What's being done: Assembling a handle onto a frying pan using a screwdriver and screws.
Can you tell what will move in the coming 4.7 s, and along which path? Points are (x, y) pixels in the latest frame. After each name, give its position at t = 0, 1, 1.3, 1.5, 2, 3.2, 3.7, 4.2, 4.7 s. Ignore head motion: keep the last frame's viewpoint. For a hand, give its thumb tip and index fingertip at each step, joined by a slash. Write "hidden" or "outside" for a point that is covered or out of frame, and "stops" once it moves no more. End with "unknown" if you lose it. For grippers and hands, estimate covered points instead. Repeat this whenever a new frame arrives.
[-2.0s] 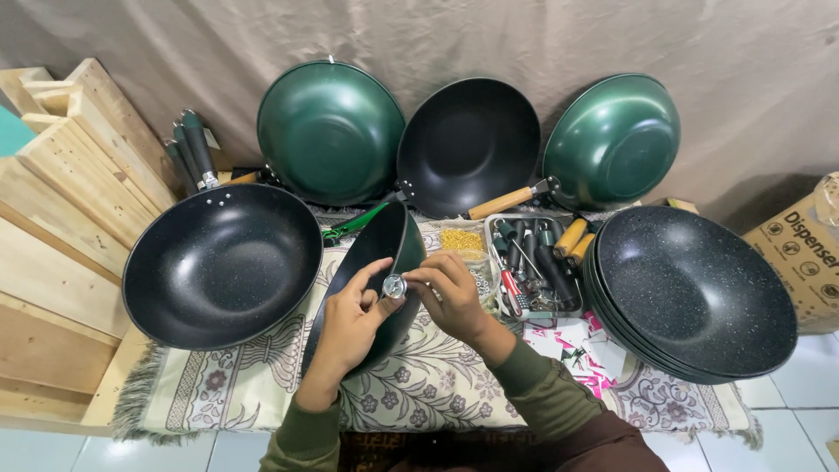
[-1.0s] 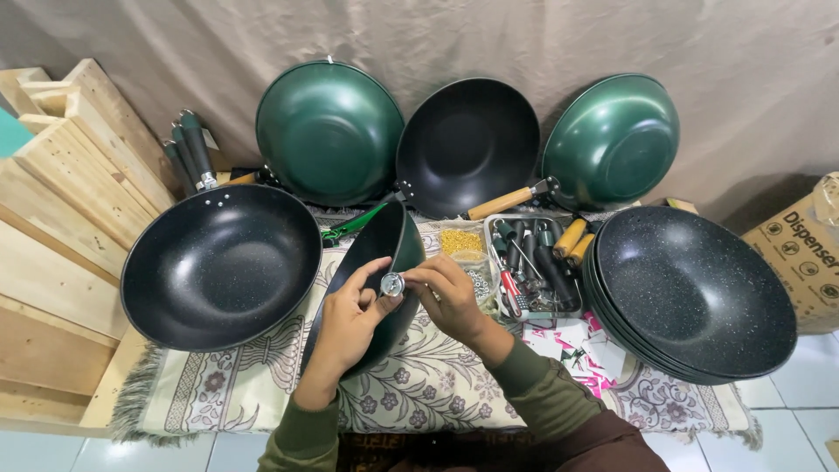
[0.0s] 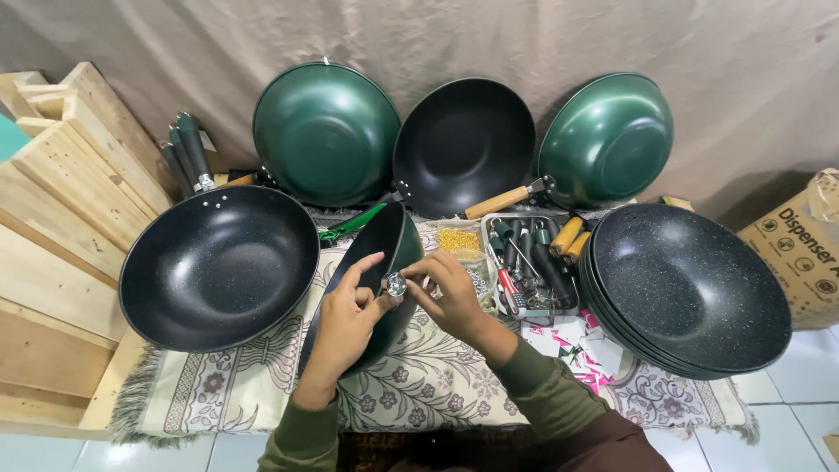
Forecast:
chrome handle bracket: (395, 285) (395, 285) (398, 286) (399, 287) (396, 286) (395, 252) stops
left hand: (400, 295)/(382, 258) (399, 297)/(383, 260) (402, 297)/(386, 260) (402, 297)/(386, 263) (400, 299)/(383, 260) (357, 289)/(350, 308) (355, 289)/(352, 304) (355, 288)/(351, 306) (355, 290)/(350, 311)
right hand: (403, 276)/(403, 269) (408, 272)/(402, 277) (410, 273)/(405, 275) (408, 275)/(406, 276) (405, 279)/(405, 257) (410, 256)/(408, 248) stops

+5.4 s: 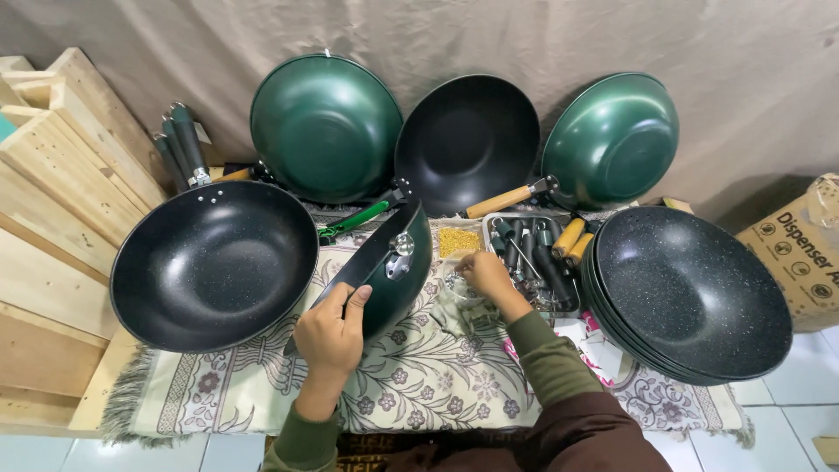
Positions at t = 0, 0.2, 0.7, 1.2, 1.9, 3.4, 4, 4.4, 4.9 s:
chrome handle bracket: (401, 250) (401, 250) (403, 253) (403, 255) (415, 269) (413, 267) (422, 270) (423, 274) (403, 254)
left hand: (369, 287)/(357, 311) (368, 285)/(356, 312) (366, 286)/(356, 316) (367, 289)/(357, 318) (373, 297)/(359, 325) (369, 296)/(358, 323) (394, 300)/(403, 291) (394, 303)/(411, 299) (389, 290)/(400, 281)
right hand: (463, 276)/(460, 272) (457, 279)/(452, 278) (459, 282)/(454, 281) (455, 286)/(455, 282) (397, 257)/(394, 250) (420, 274)/(397, 278) (414, 273)/(406, 280) (425, 263)/(406, 241) (466, 269)/(462, 267)

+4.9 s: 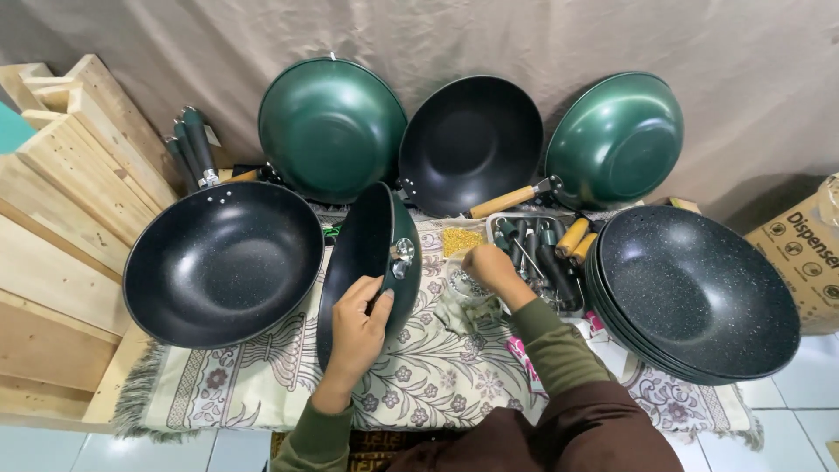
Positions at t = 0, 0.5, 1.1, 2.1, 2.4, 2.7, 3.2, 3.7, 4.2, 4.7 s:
right hand: (468, 270)/(465, 268) (472, 265)/(474, 273) (470, 272)/(474, 276) (407, 269)/(404, 265) (403, 276)/(403, 272) (402, 277)/(402, 279) (398, 277)/(399, 269) stops

